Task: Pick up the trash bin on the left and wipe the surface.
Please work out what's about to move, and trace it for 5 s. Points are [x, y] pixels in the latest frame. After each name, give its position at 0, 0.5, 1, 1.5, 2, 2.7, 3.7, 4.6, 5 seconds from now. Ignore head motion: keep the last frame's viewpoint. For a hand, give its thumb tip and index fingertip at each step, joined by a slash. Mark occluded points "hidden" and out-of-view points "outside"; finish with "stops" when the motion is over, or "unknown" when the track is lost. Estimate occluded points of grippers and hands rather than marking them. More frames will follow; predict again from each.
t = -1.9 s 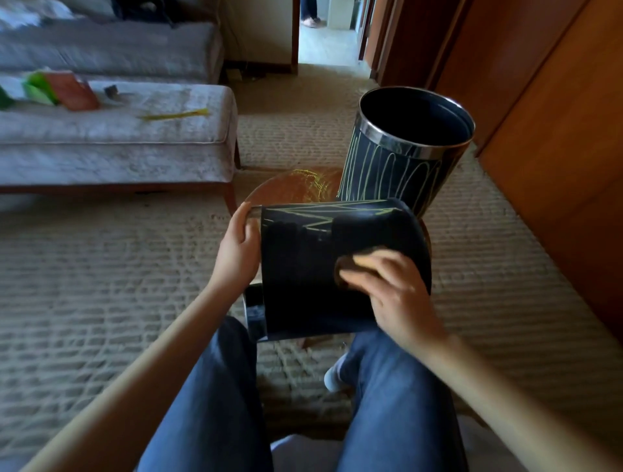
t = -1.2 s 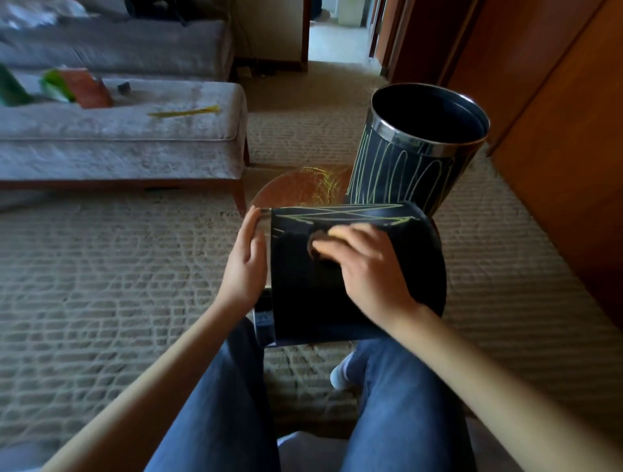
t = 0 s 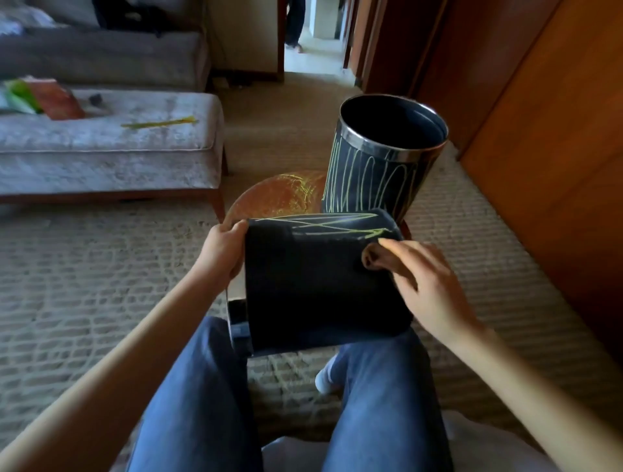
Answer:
brown wiping cloth: [378, 257] [379, 281] [368, 239] [345, 228] [333, 283] [313, 286] [267, 241] [273, 303] [387, 265]
left hand: [243, 219]/[250, 237] [249, 211]/[260, 215] [247, 213]/[260, 214] [247, 219]/[246, 210] [245, 215]/[242, 202] [244, 219]/[241, 205] [235, 250]/[231, 226] [231, 242]/[241, 225] [245, 217]/[253, 231]
right hand: [403, 269]/[388, 239] [390, 284]/[378, 272] [382, 247]/[371, 240] [359, 229]/[346, 225] [351, 282]/[333, 282] [326, 285]/[311, 284] [290, 244]/[270, 241] [275, 312]/[251, 305] [396, 224]/[382, 227]

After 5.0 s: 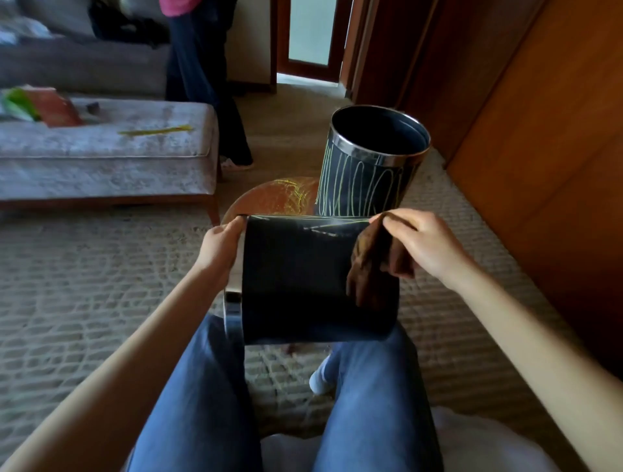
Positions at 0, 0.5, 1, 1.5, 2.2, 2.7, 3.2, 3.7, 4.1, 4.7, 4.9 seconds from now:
brown wiping cloth: [376, 258] [346, 275] [355, 267] [329, 258] [346, 271] [362, 291] [354, 217] [365, 265] [348, 241] [331, 236] [323, 223]
left hand: [244, 216]/[251, 230] [243, 215]/[254, 230] [238, 220]/[235, 201] [240, 212]/[245, 216] [235, 228]/[233, 209] [238, 222]/[253, 220] [235, 230]/[236, 217] [240, 209]/[251, 216] [251, 213]/[262, 216] [248, 211]/[262, 215] [249, 206]/[252, 203]
right hand: [384, 220]/[371, 223] [336, 254]/[348, 246] [364, 237]/[369, 241] [338, 260]/[325, 243] [360, 268]/[341, 262] [377, 294]/[356, 284] [362, 211]/[349, 213] [382, 277]/[366, 260] [360, 242]/[350, 235] [341, 239]/[334, 233] [336, 224]/[326, 221]

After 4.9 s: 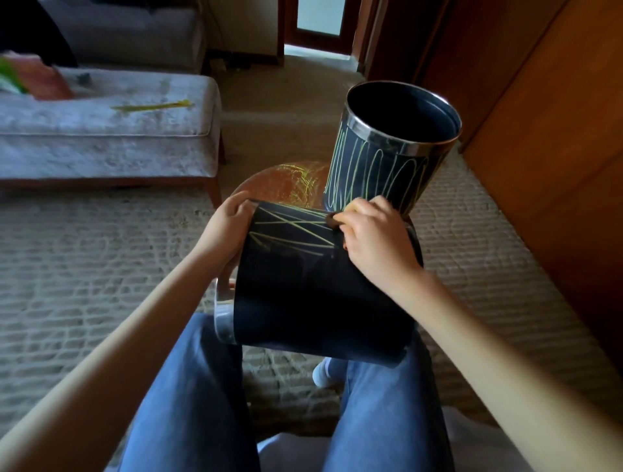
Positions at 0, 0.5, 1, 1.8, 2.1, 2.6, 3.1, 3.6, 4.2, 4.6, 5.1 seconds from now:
black trash bin with chrome rim: [319, 281] [320, 281] [322, 281] [325, 282] [327, 284] [326, 289] [323, 300] [323, 270] stops
brown wiping cloth: [335, 222] [304, 245] [284, 306] [263, 265] [256, 214] [253, 222] [300, 257] [413, 233] [383, 232] [370, 220] [353, 208]
left hand: [250, 201]/[254, 195] [248, 202]/[252, 195] [250, 202]/[255, 197] [244, 205]/[252, 196] [243, 206]/[252, 196] [236, 215]/[243, 204] [256, 209]/[260, 219] [237, 219]/[238, 230] [248, 201]/[269, 194] [246, 202]/[259, 192] [243, 205]/[259, 200]
right hand: [349, 224]/[338, 219] [326, 246]/[305, 240] [294, 305]/[280, 300] [272, 269]/[257, 268] [281, 225]/[260, 220] [274, 220]/[252, 214] [333, 261]/[303, 248] [435, 242]/[422, 222] [401, 237]/[384, 222] [386, 225]/[366, 215] [370, 203]/[351, 200]

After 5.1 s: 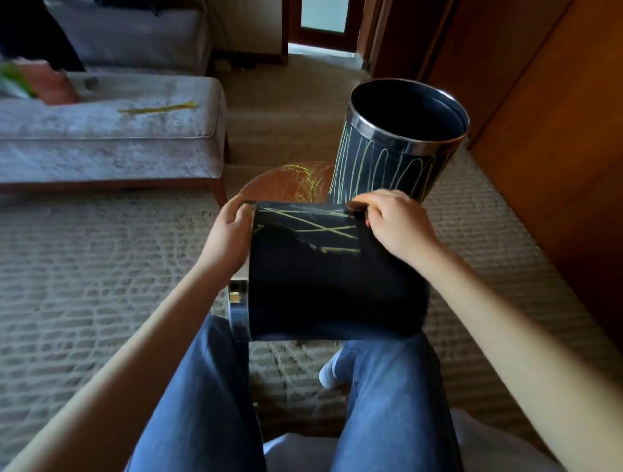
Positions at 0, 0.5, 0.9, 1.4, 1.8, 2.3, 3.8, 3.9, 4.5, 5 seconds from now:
black trash bin with chrome rim: [329, 272] [330, 270] [332, 274] [332, 281] [333, 279] [332, 285] [339, 281] [342, 282] stops
brown wiping cloth: [358, 208] [359, 269] [337, 204] [322, 243] [307, 242] [299, 210] [374, 230] [369, 222] [270, 226] [313, 287]
left hand: [246, 207]/[262, 203] [249, 203]/[261, 191] [246, 208]/[241, 196] [244, 219]/[241, 203] [244, 215]/[242, 201] [240, 226]/[240, 208] [264, 209]/[260, 198] [257, 216]/[253, 200] [249, 215]/[253, 202] [251, 222]/[262, 221]
right hand: [375, 204]/[355, 200] [376, 276]/[352, 271] [350, 197]/[327, 196] [350, 242]/[323, 239] [334, 246]/[304, 242] [314, 202]/[286, 205] [374, 242]/[379, 220] [380, 224]/[376, 212] [296, 245]/[271, 228] [339, 312]/[306, 298]

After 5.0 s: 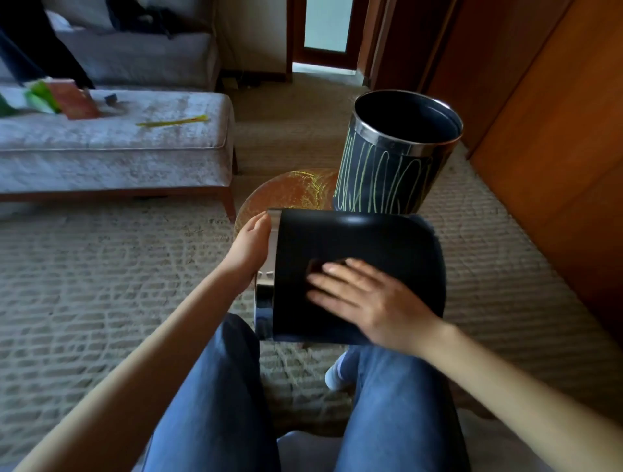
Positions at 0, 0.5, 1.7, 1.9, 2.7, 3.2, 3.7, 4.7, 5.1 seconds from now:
black trash bin with chrome rim: [350, 276] [348, 273] [350, 264] [353, 270] [348, 280] [353, 288] [358, 294] [346, 255] [343, 254]
brown wiping cloth: [322, 273] [351, 230] [403, 227] [388, 209] [414, 249] [364, 220] [286, 258] [326, 223] [395, 222]
left hand: [265, 218]/[273, 219] [273, 205]/[283, 217] [276, 201]/[281, 198] [274, 217]/[267, 202] [271, 216]/[276, 204] [272, 216]/[273, 208] [273, 212]/[280, 222] [270, 223]/[289, 223] [261, 202]/[276, 219]
right hand: [347, 296]/[316, 284] [358, 259]/[343, 232] [412, 234]/[411, 217] [400, 204]/[394, 205] [422, 269]/[414, 240] [374, 214]/[372, 226] [301, 277]/[279, 255] [340, 230]/[330, 211] [404, 232]/[406, 211]

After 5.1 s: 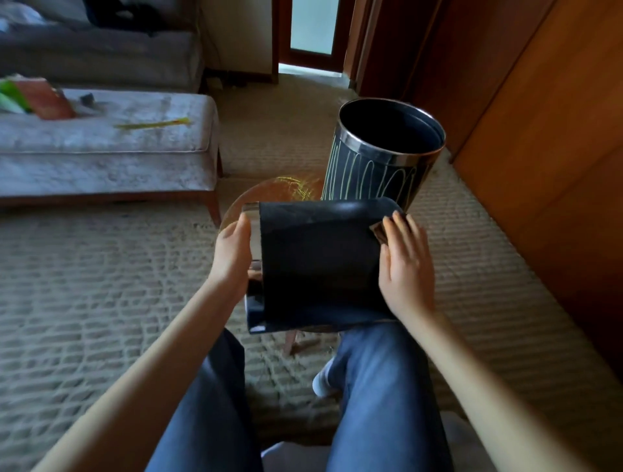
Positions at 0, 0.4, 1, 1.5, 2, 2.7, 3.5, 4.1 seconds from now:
black trash bin with chrome rim: [329, 265] [329, 270] [329, 278] [328, 278] [332, 289] [327, 283] [322, 269] [323, 262]
brown wiping cloth: [381, 232] [369, 223] [364, 247] [387, 255] [306, 221] [428, 251] [279, 254] [264, 273]
left hand: [245, 212]/[260, 230] [241, 232]/[243, 264] [236, 247]/[240, 278] [241, 203]/[247, 223] [231, 242]/[239, 271] [244, 206]/[257, 219] [229, 249]/[236, 278] [227, 232]/[241, 257]
right hand: [389, 243]/[391, 221] [379, 228]/[379, 218] [376, 258]/[371, 231] [394, 267]/[399, 241] [313, 222]/[307, 220] [425, 256]/[418, 266] [289, 265]/[284, 238] [271, 295]/[254, 277]

